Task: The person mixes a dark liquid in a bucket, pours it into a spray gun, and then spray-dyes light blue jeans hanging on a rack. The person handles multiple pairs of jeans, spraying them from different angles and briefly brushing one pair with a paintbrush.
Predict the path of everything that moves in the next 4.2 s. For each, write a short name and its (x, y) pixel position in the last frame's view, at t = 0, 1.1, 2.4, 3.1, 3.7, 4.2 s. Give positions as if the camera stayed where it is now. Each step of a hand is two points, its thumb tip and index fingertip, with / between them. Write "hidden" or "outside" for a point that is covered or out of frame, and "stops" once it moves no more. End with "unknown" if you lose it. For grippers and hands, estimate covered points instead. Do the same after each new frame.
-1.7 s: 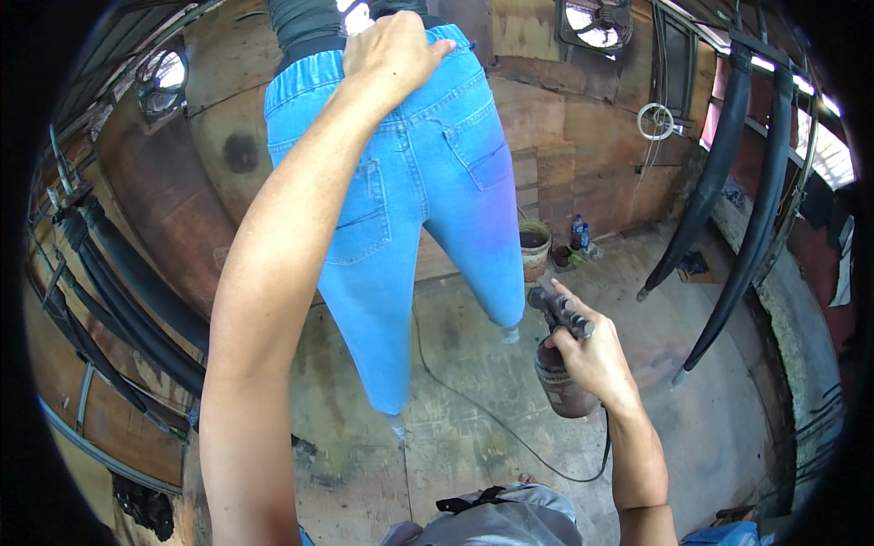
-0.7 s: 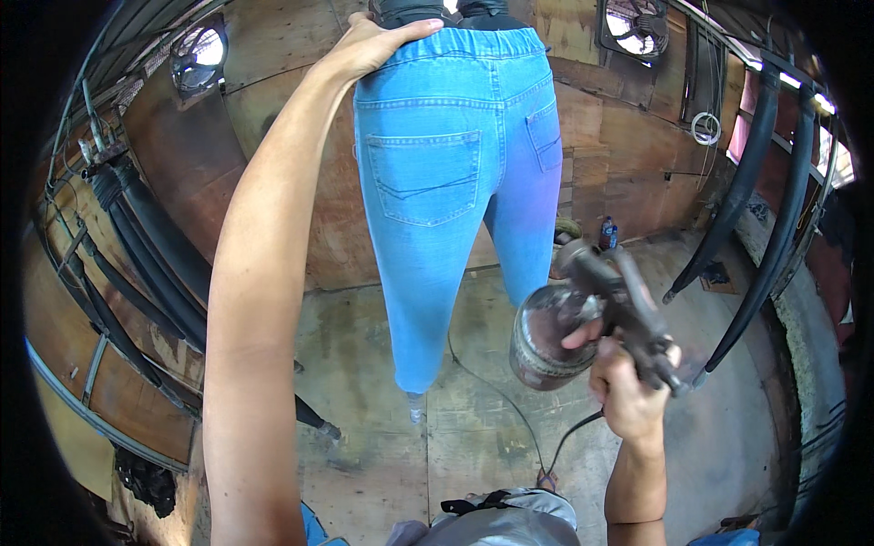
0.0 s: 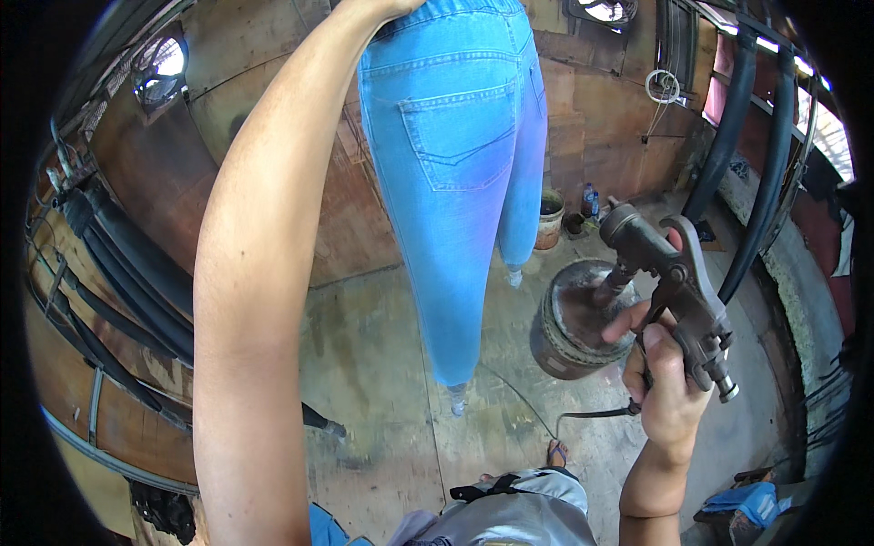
light blue jeans with elastic waistband: hidden (444, 154) (445, 144) (484, 144) stops
metal spray gun with canister: (621, 300) (583, 276) (696, 237) (668, 215) (671, 195) (667, 183)
right hand: (643, 335)/(655, 258) (610, 290)/(598, 220) (713, 222)/(703, 202) (686, 187)/(675, 184) (686, 194)/(686, 186) (626, 480)/(633, 474)

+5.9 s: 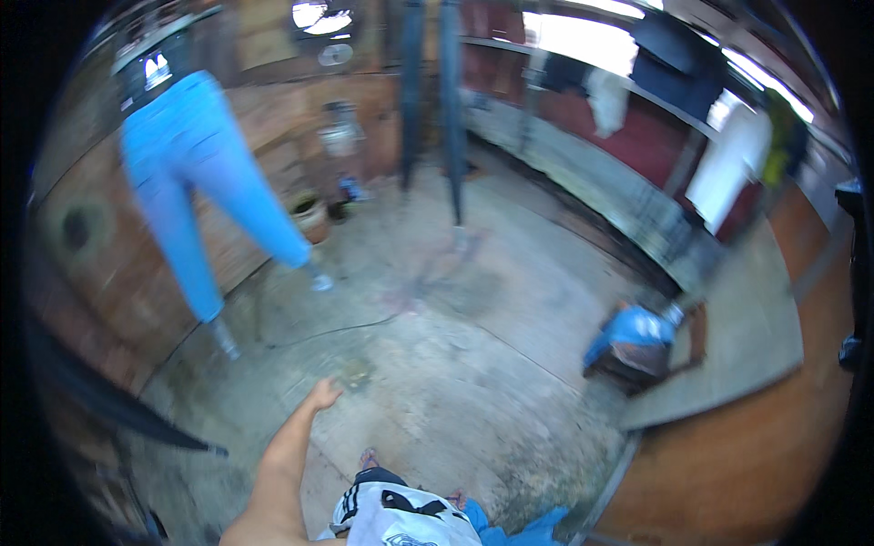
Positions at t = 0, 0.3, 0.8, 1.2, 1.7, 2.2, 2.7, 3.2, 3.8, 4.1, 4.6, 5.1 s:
light blue jeans with elastic waistband: (194, 164) (194, 164) (194, 164) (201, 165) (194, 170) (201, 172) (209, 170) (167, 169) (174, 151) (165, 132) (210, 188) (242, 224)
black inflatable leg form on metal hanger: (157, 66) (157, 66) (157, 66) (169, 80) (158, 87) (157, 87) (152, 84) (147, 82) (157, 77) (150, 79) hidden hidden
paintbrush with yellow handle: hidden (473, 416) (235, 114) (276, 238) (239, 212) (186, 233) (169, 237) (202, 283) (314, 334) (362, 351) (440, 374) (460, 503)
left hand: (341, 392)/(334, 382) (275, 310)/(264, 293) (166, 277)/(166, 277) (170, 267)/(180, 265) (178, 281)/(178, 276) (197, 289)/(185, 283) (191, 292)/(188, 282) (136, 169)/(118, 160) outside/(158, 0) outside/(146, 17) unknown

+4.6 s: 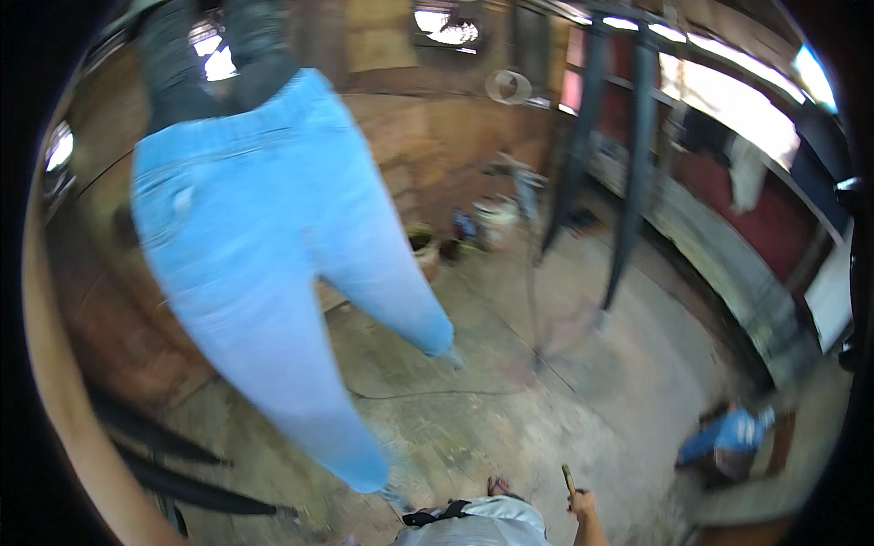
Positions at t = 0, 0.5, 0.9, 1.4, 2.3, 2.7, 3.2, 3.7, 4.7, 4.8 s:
light blue jeans with elastic waistband: (360, 317) (399, 328) stops
paintbrush with yellow handle: (569, 482) outside hidden hidden hidden hidden hidden hidden hidden hidden
folded blue jeans with white labels: (721, 435) (721, 435) (721, 435) (721, 435) (721, 435) (721, 435) (721, 435) (723, 443) (644, 540) (643, 544)
right hand: (573, 495)/(572, 494) outside unknown

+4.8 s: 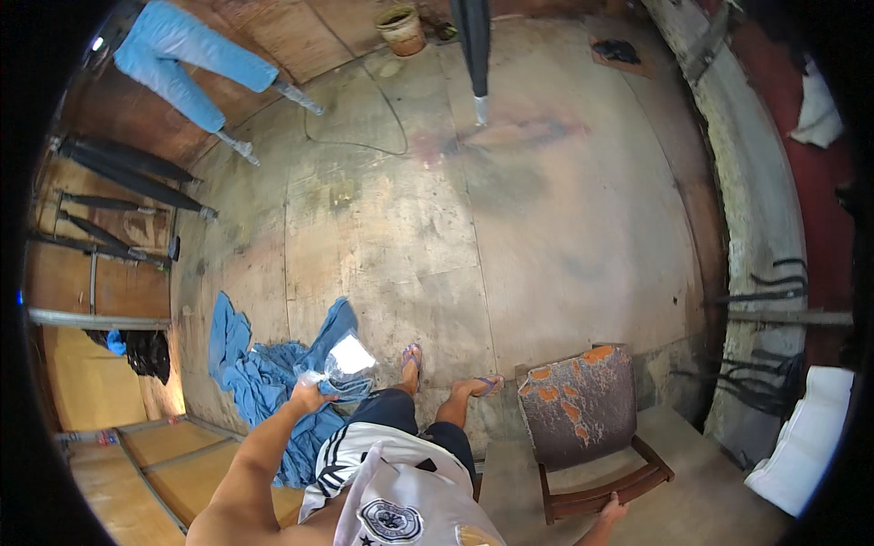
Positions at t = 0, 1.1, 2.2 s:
folded blue jeans with white labels: (341, 371) (308, 401) (381, 442)
wooden chair with worn seat: (583, 426) (550, 295) (557, 242)
left hand: (338, 398)/(326, 380) (316, 421)/(309, 415) (397, 482)/(385, 476)
right hand: (614, 493)/(624, 490) (631, 305)/(633, 299) (632, 211)/(647, 205)

